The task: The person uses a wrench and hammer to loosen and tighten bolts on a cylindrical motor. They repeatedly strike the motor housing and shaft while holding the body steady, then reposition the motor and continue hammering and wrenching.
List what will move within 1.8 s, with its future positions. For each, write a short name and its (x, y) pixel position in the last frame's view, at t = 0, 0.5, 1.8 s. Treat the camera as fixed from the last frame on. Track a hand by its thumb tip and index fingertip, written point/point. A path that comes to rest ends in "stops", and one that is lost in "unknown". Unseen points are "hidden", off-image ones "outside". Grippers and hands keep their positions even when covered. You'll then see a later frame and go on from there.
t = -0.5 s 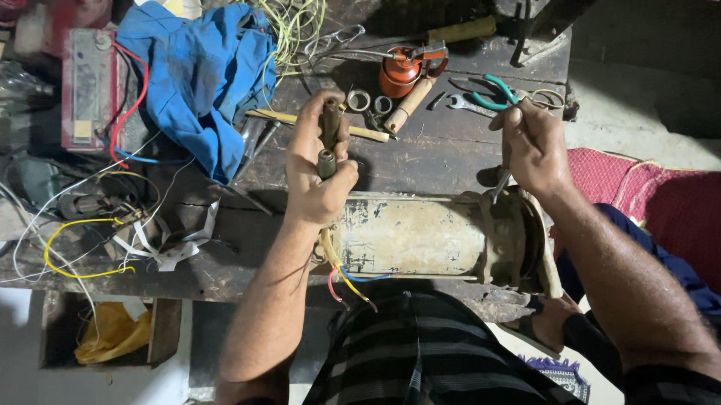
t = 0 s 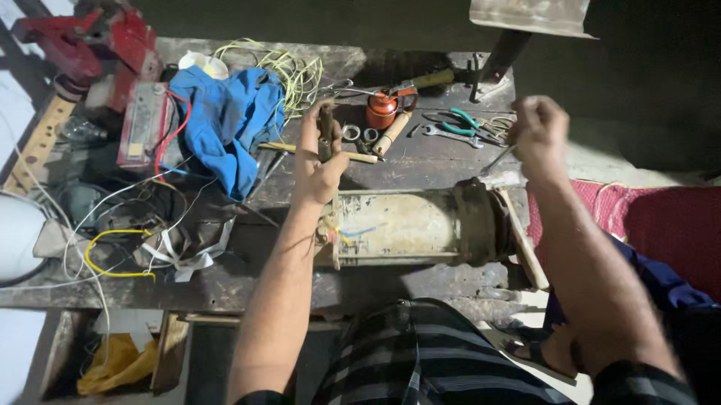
dark-handled pliers: (326, 135) (249, 183) (312, 345)
small silver wrench: (500, 158) (503, 284) (455, 336)
left hand: (344, 156)/(330, 104) (240, 185)/(214, 158) (338, 356)/(286, 349)
right hand: (525, 100)/(512, 112) (540, 243)/(521, 243) (481, 298)/(470, 293)

